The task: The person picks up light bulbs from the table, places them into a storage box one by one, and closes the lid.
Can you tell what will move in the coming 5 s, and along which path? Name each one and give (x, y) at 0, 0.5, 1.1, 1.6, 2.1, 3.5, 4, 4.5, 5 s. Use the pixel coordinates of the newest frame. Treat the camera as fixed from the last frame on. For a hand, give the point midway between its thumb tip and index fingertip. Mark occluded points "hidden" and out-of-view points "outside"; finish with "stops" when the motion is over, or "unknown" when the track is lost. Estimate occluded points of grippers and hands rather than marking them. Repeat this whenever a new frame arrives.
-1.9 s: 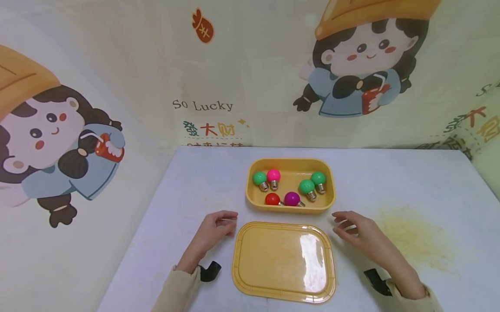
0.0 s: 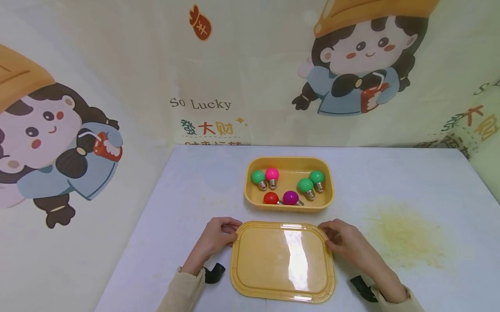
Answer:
yellow plastic lid: (283, 261) (285, 260) (290, 259) (291, 253) (294, 240) (294, 199) (294, 189) (294, 183) (295, 178)
left hand: (238, 234) (241, 233) (242, 232) (241, 225) (242, 214) (240, 177) (239, 168) (241, 165) (240, 164)
right hand: (324, 239) (328, 238) (331, 237) (335, 228) (341, 214) (343, 183) (344, 177) (347, 171) (348, 170)

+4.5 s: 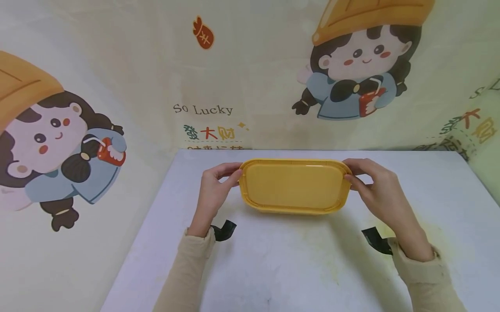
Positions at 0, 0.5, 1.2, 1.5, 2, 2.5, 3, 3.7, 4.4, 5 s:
yellow plastic lid: (295, 185) (295, 181) (294, 178) (294, 176) (293, 174) (293, 176) (294, 174) (294, 172) (291, 174) (290, 178)
left hand: (242, 169) (242, 167) (241, 169) (242, 169) (241, 168) (244, 171) (245, 176) (246, 176) (246, 179) (247, 184)
right hand: (346, 174) (347, 172) (343, 176) (344, 176) (345, 180) (343, 184) (342, 182) (342, 175) (338, 178) (334, 183)

